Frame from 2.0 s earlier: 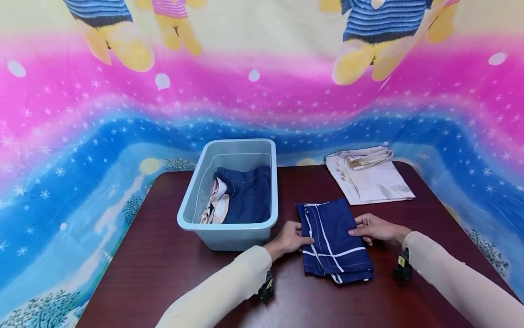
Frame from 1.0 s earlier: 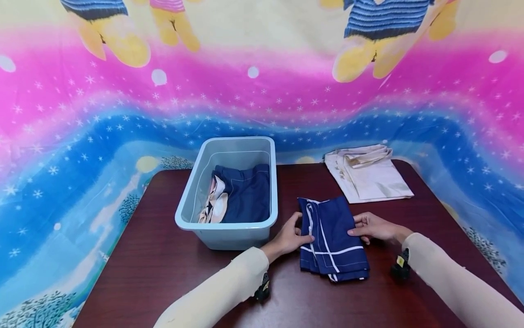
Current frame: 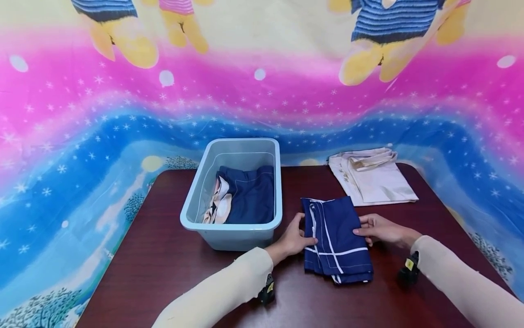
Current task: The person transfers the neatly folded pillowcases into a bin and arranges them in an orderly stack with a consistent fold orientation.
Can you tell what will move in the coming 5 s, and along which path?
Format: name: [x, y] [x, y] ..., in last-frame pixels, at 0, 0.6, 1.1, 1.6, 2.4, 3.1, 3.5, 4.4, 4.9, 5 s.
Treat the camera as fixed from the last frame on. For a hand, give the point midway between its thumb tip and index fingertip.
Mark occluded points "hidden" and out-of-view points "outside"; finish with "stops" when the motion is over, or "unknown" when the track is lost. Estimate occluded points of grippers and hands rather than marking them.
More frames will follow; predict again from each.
navy pillowcase with white lines: [336, 239] [340, 234] [341, 231] [343, 225] [345, 213] [330, 202] [311, 200] [286, 195] [274, 190] [271, 189]
left hand: [318, 231] [319, 224] [320, 221] [322, 214] [323, 201] [306, 187] [288, 186] [264, 181] [252, 175] [250, 175]
right hand: [355, 231] [357, 225] [360, 220] [359, 210] [360, 196] [348, 185] [334, 182] [311, 177] [299, 174] [296, 173]

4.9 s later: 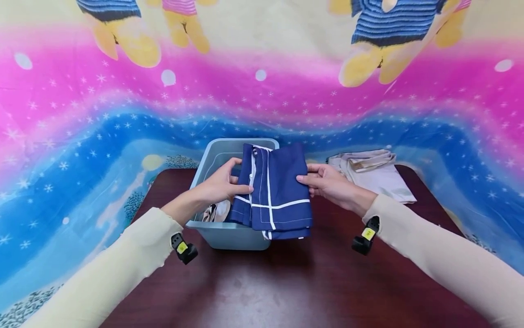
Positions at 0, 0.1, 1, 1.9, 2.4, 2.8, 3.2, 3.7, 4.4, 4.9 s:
navy pillowcase with white lines: [273, 190] [271, 189] [261, 177] [245, 176] [242, 175] [238, 175] [238, 176] [239, 177] [249, 193] [249, 193]
left hand: [252, 175] [250, 174] [234, 161] [223, 168] [220, 175] stops
right hand: [298, 174] [296, 173] [280, 167] [270, 166] [268, 167] [266, 168] [265, 169] [265, 170] [262, 175] [262, 174]

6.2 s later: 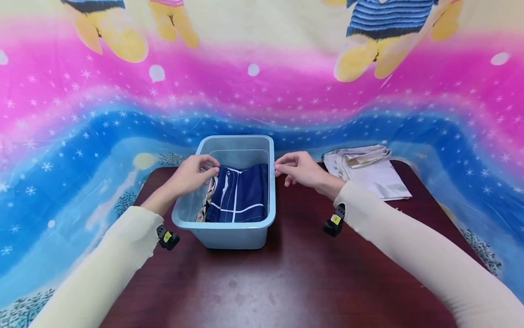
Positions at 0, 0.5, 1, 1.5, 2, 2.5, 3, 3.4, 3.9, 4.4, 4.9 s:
left hand: [222, 169] [245, 169] [266, 164] [284, 164] [301, 168] [319, 177] [329, 188] [330, 195] [334, 206] [330, 212] [326, 217]
right hand: [277, 167] [294, 167] [304, 168] [312, 167] [319, 165] [329, 164] [337, 164] [342, 166] [356, 169] [365, 181] [362, 188]

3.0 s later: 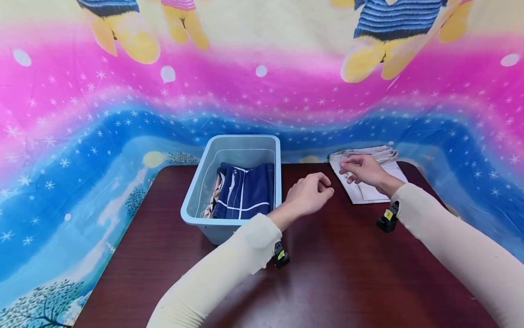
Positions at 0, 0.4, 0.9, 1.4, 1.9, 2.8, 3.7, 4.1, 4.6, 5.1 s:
white floral pillowcase: [374, 174] [374, 174] [374, 174] [374, 174] [374, 174] [373, 175] [371, 182] [370, 186] [366, 190] [363, 194]
left hand: [335, 187] [336, 194] [340, 205] [336, 212] [331, 217] [322, 224] [319, 228] stops
right hand: [343, 164] [348, 166] [362, 169] [371, 181] [368, 188] [365, 197] [362, 205] [361, 209] [360, 214] [358, 219]

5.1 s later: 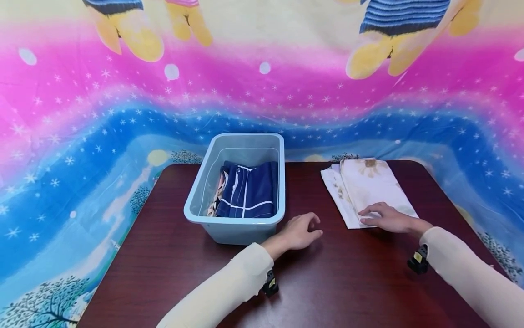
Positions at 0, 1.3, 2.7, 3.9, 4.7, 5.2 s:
white floral pillowcase: [368, 193] [362, 202] [361, 204] stops
left hand: [324, 228] [324, 228] [328, 223] stops
right hand: [363, 219] [357, 232] [371, 210] [400, 193] [389, 205] [391, 206]

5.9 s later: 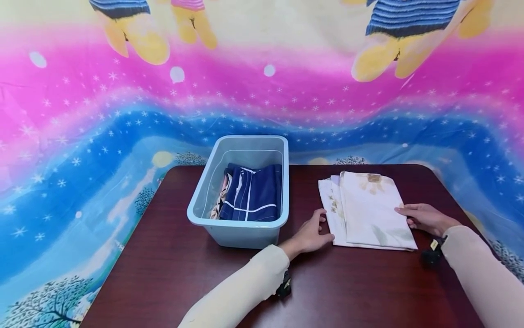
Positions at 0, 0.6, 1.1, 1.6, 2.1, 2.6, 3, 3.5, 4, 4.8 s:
white floral pillowcase: [366, 210] [367, 209] [366, 210] [362, 218] [360, 221] [361, 228] stops
left hand: [334, 224] [334, 218] [334, 214] [337, 217] [333, 213] [336, 225] [335, 225] [335, 222] stops
right hand: [398, 211] [399, 210] [397, 211] [394, 219] [394, 224] [392, 230] stops

